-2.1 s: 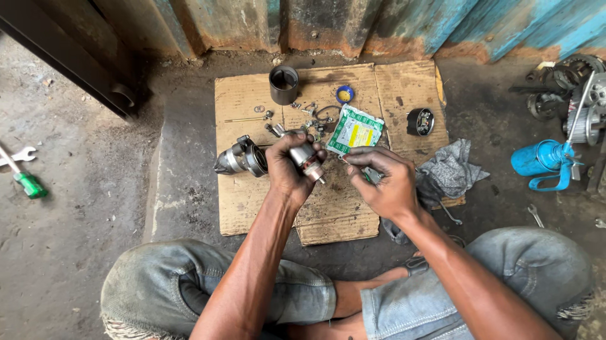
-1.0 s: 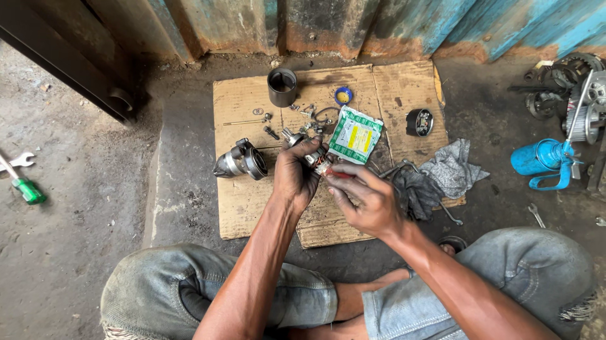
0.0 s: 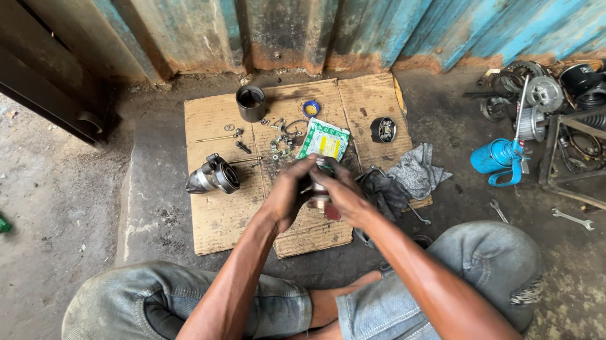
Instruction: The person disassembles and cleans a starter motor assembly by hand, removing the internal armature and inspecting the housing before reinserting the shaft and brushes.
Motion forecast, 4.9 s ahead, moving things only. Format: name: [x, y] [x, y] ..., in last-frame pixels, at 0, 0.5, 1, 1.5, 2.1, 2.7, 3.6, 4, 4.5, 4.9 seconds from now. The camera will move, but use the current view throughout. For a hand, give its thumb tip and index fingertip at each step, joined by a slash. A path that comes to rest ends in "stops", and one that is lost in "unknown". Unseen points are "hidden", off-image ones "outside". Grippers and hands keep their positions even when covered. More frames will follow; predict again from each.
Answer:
starter motor armature: [319, 181] [391, 156] [400, 142] [408, 145] [397, 107] [330, 152] [325, 159] [323, 166] [368, 124] hidden
black end cap with brushes: [383, 130] [383, 130] [383, 130] [387, 134] [326, 165] [313, 174] [309, 176] [308, 177] [286, 164] [190, 139]
left hand: [310, 158]/[323, 165] [300, 155]/[318, 151] [361, 145]/[346, 114] [383, 146]/[379, 121] [343, 184]/[323, 149] [330, 191]/[305, 158] [322, 194]/[303, 164] [321, 197]/[303, 162] [298, 183]/[283, 152] [221, 142]/[178, 129]
right hand: [314, 171]/[315, 162] [380, 140]/[381, 144] [411, 122]/[402, 128] [427, 132]/[416, 129] [385, 118]/[390, 101] [319, 169]/[325, 140] [317, 180]/[320, 150] [319, 188]/[319, 159] [383, 103]/[372, 89] [257, 133]/[261, 128]

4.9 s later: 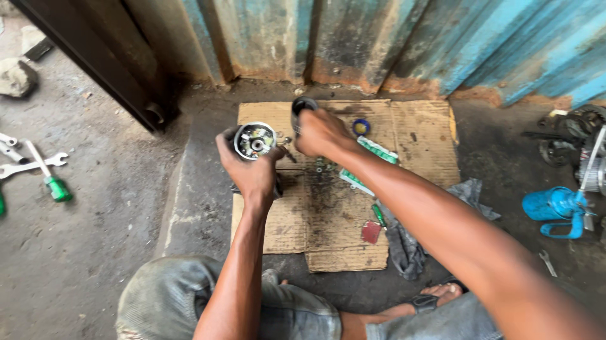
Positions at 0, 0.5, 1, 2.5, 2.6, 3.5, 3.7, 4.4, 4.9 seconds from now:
starter motor armature: hidden hidden hidden [405, 198] [406, 198] [379, 187] [382, 187] [381, 193] [382, 192]
black end cap with brushes: [255, 142] [231, 143] [231, 142] [351, 188] [356, 191] [368, 196] [367, 194] stops
left hand: [281, 148]/[245, 130] [262, 143]/[225, 137] [261, 143]/[226, 137] [363, 207]/[348, 169] [367, 209]/[352, 172] [373, 215]/[362, 177] [374, 212]/[360, 176] stops
right hand: [311, 143]/[314, 138] [284, 131]/[286, 131] [287, 134]/[289, 134] [380, 184]/[380, 183] [378, 185]/[382, 183] [364, 198]/[368, 190] [367, 197]/[366, 186] [375, 203]/[364, 191] [376, 204]/[364, 191]

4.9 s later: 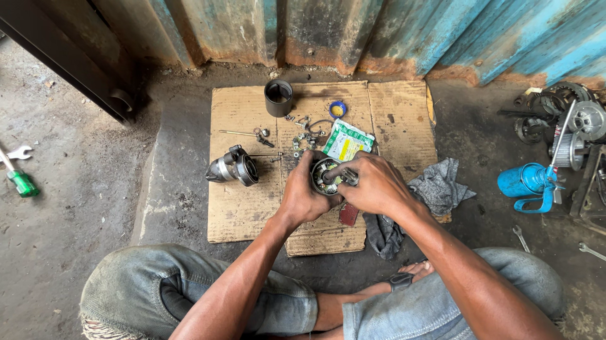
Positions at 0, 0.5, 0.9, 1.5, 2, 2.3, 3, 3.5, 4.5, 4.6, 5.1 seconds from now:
starter motor armature: [349, 177] [347, 179] [345, 181] [340, 188] [356, 174] [365, 166] [358, 170] [349, 172] [340, 174] [341, 173] [329, 172]
black end cap with brushes: [328, 177] [327, 179] [328, 179] [328, 179] [329, 180] [329, 176] [344, 188] [338, 187] [332, 185] [332, 184] [323, 181]
left hand: [341, 196]/[325, 158] [339, 198]/[325, 161] [339, 197]/[325, 161] [329, 197]/[325, 163] [329, 197]/[324, 162] [342, 197]/[324, 160] [356, 212]/[337, 170] [350, 210]/[332, 168] [347, 205]/[330, 163] [346, 202]/[329, 159] [339, 200]/[324, 159]
right hand: [343, 188]/[332, 176] [342, 191]/[332, 179] [340, 192]/[331, 180] [338, 197]/[332, 181] [342, 200]/[334, 182] [353, 178]/[349, 169] [369, 146]/[360, 144] [346, 157]/[336, 158] [333, 158]/[322, 153] [323, 163]/[318, 153] [363, 162]/[356, 121]

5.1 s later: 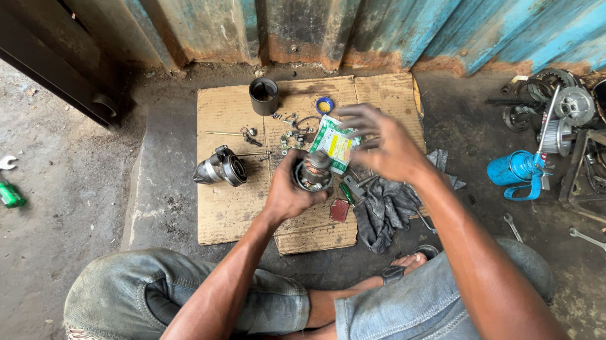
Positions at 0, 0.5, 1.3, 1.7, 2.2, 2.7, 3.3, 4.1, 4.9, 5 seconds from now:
starter motor armature: [316, 168] [294, 154] [296, 151] [295, 152] [301, 152] [297, 147] [296, 155] [290, 149] stops
black end cap with brushes: [312, 178] [299, 169] [303, 172] [302, 172] [305, 173] [305, 168] [302, 170] [294, 162] stops
small green screwdriver: [347, 195] [341, 188] [335, 148] [335, 149] [336, 151] [335, 150] [331, 154] [323, 159] [322, 164] [318, 169]
left hand: [328, 195]/[312, 156] [324, 180]/[298, 142] [321, 186]/[302, 142] [320, 185]/[300, 141] [323, 185]/[303, 145] [326, 181]/[292, 140] [327, 179]/[302, 146] [320, 171]/[284, 135] [317, 173]/[284, 136] [315, 173]/[283, 136]
right hand: [348, 156]/[339, 115] [357, 197]/[353, 193] [335, 144]/[332, 143] [339, 143]/[335, 141] [336, 153]/[330, 149] [338, 148]/[334, 142] [329, 156]/[325, 155] [322, 162]/[321, 156] [321, 168]/[319, 160] [316, 172]/[316, 163]

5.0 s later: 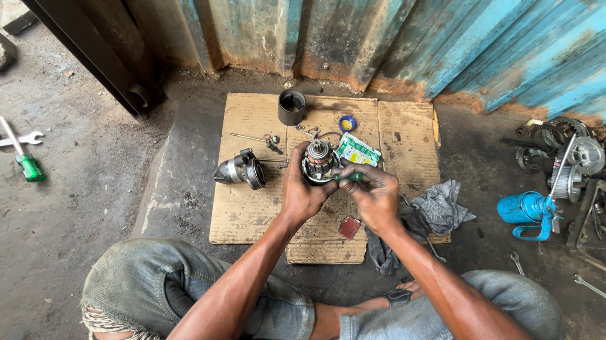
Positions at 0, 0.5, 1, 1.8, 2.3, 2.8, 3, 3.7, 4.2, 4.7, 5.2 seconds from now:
starter motor armature: [319, 158] [320, 157] [322, 158] [328, 158] [317, 166] [312, 175] [310, 176] [308, 192] [311, 190] [304, 195] [282, 202]
black end cap with brushes: [320, 172] [321, 171] [322, 173] [325, 174] [323, 190] [315, 210] [311, 212] [308, 213] [311, 210] [310, 206] [295, 219]
small green screwdriver: [347, 178] [342, 179] [341, 182] [335, 193] [377, 155] [358, 173] [351, 176] [342, 186] [345, 186] [354, 175] [349, 184]
left hand: [339, 182]/[314, 142] [341, 182]/[313, 142] [338, 184]/[316, 144] [340, 188]/[322, 142] [341, 202]/[334, 153] [315, 189]/[330, 170] [312, 194]/[334, 173] [294, 235]/[348, 170] [298, 233]/[348, 167] [298, 238]/[346, 148] [260, 244]/[350, 163]
right hand: [341, 181]/[342, 173] [334, 184]/[337, 173] [335, 179]/[330, 174] [350, 190]/[330, 182] [380, 147]/[371, 148] [357, 165]/[352, 165] [354, 168]/[348, 169] [347, 184]/[344, 183] [345, 184]/[341, 183] [358, 173]/[355, 169] [356, 183]/[350, 177]

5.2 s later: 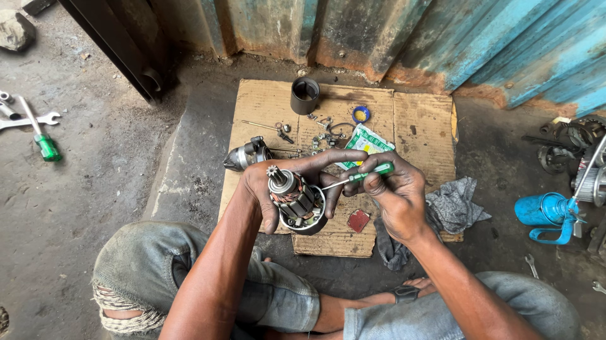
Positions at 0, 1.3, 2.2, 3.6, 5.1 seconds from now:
starter motor armature: [291, 194] [315, 153] [309, 155] [377, 161] [376, 193]
black end cap with brushes: [304, 212] [323, 170] [315, 182] [374, 188] [381, 223]
small green screwdriver: [363, 176] [350, 174] [386, 268] stops
black cylindrical motor housing: [304, 96] [304, 96] [304, 96] [305, 91] [334, 156]
left hand: [268, 236]/[363, 155] [330, 157]/[337, 152] [323, 142]/[299, 148] [316, 94]/[290, 79] [338, 167]/[327, 142]
right hand: [369, 176]/[362, 170] [345, 178]/[344, 171] [366, 198]/[358, 196] [367, 186]/[367, 171] [387, 196]/[363, 140]

